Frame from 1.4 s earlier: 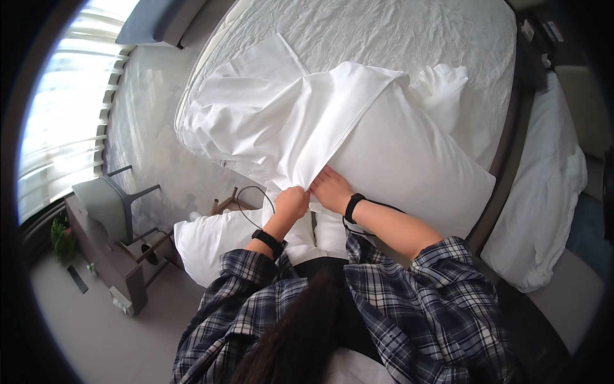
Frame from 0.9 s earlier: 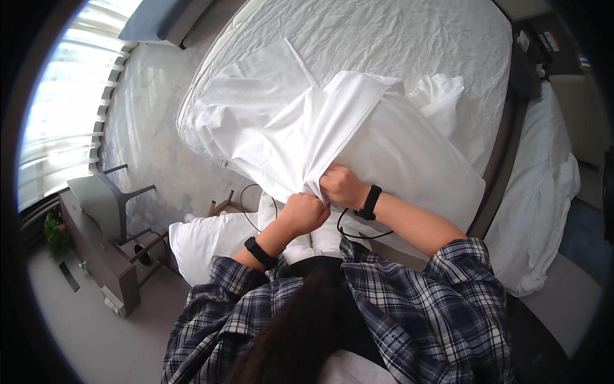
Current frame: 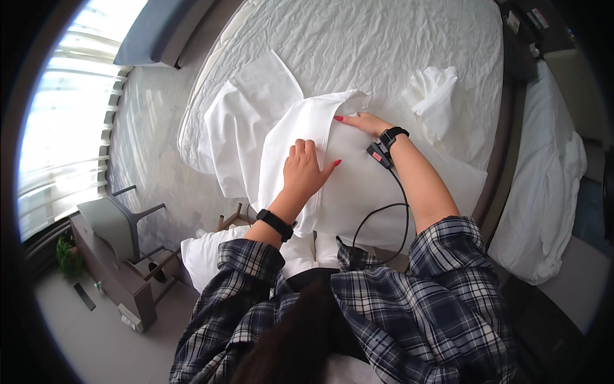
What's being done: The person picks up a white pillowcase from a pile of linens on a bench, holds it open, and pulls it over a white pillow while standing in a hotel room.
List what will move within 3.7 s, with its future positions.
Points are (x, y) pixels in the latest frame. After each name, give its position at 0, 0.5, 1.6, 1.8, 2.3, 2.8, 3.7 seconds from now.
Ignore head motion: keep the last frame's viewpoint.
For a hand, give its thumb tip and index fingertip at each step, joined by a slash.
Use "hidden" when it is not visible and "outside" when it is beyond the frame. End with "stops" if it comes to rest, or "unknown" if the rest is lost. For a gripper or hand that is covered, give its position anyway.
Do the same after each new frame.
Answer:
white pillowcase: (273, 134) (272, 130) (316, 131) (308, 134) (292, 143) (318, 149) (301, 133)
white pillow: (379, 182) (384, 195) (387, 177) (380, 172) (389, 161) (384, 161) (358, 157)
left hand: (332, 156)/(313, 147) (316, 152)/(308, 157) (309, 182)/(303, 173) (300, 192)/(295, 191) (326, 195)/(321, 197) (383, 232)/(377, 228) (363, 243)/(354, 238)
right hand: (339, 123)/(346, 120) (334, 180)/(338, 171) (384, 96)/(375, 89) (371, 116)/(373, 99) (329, 188)/(329, 182) (311, 168)/(307, 158) (301, 131)/(298, 120)

